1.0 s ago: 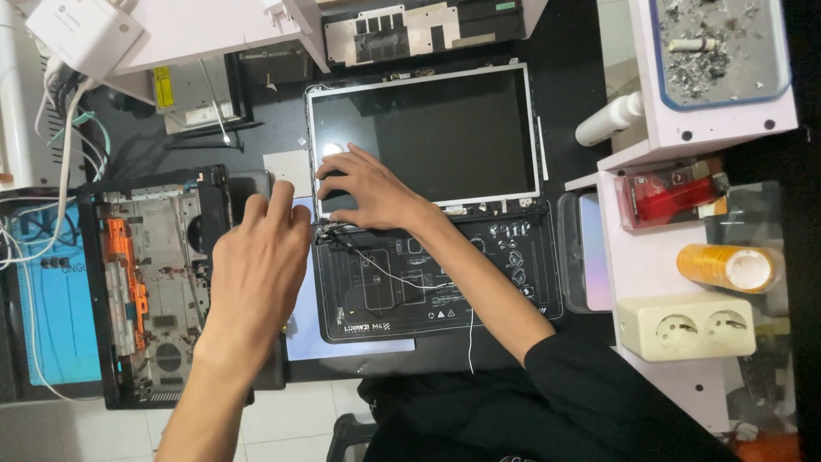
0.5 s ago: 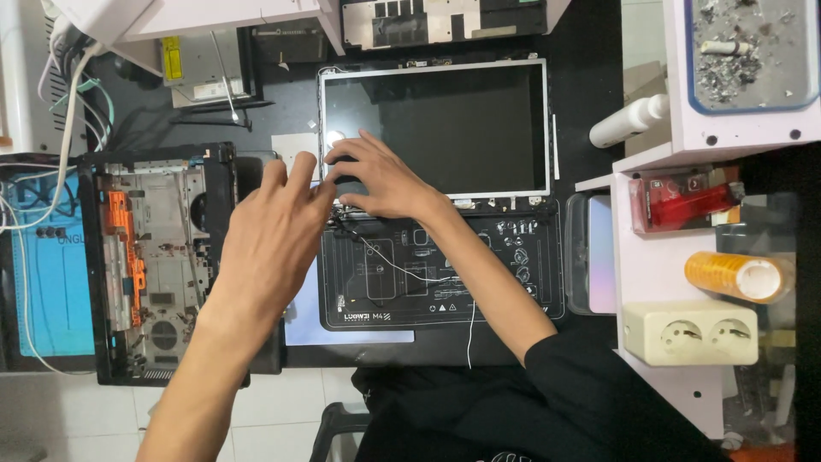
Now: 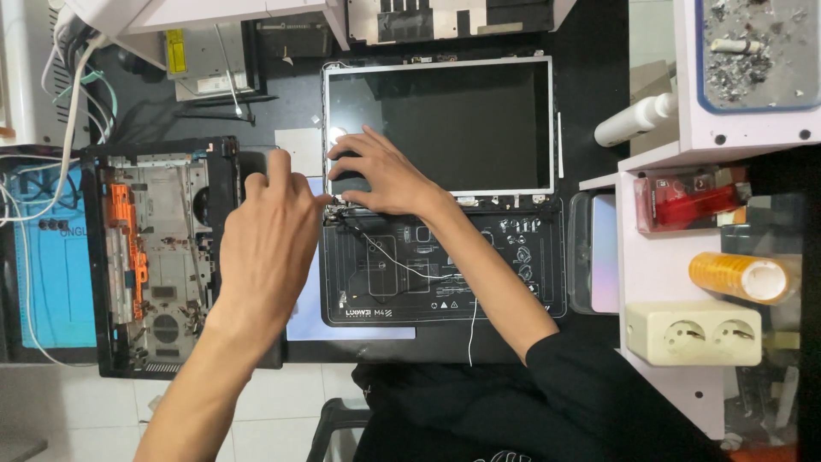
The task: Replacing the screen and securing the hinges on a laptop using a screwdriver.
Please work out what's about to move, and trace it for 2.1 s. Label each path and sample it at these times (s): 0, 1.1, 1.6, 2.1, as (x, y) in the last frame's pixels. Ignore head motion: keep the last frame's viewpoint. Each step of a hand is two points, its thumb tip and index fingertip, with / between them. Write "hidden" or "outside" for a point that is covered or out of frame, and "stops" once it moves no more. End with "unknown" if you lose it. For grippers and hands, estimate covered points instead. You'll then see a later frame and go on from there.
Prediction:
small black screwdriver: (321, 201) (323, 201) (316, 198) (299, 190)
left hand: (319, 203)/(284, 198) (320, 208)/(312, 187) (284, 207)/(293, 195) (287, 197)/(277, 190)
right hand: (345, 201)/(335, 180) (347, 200)/(342, 183) (353, 208)/(350, 206) (348, 196)/(350, 194)

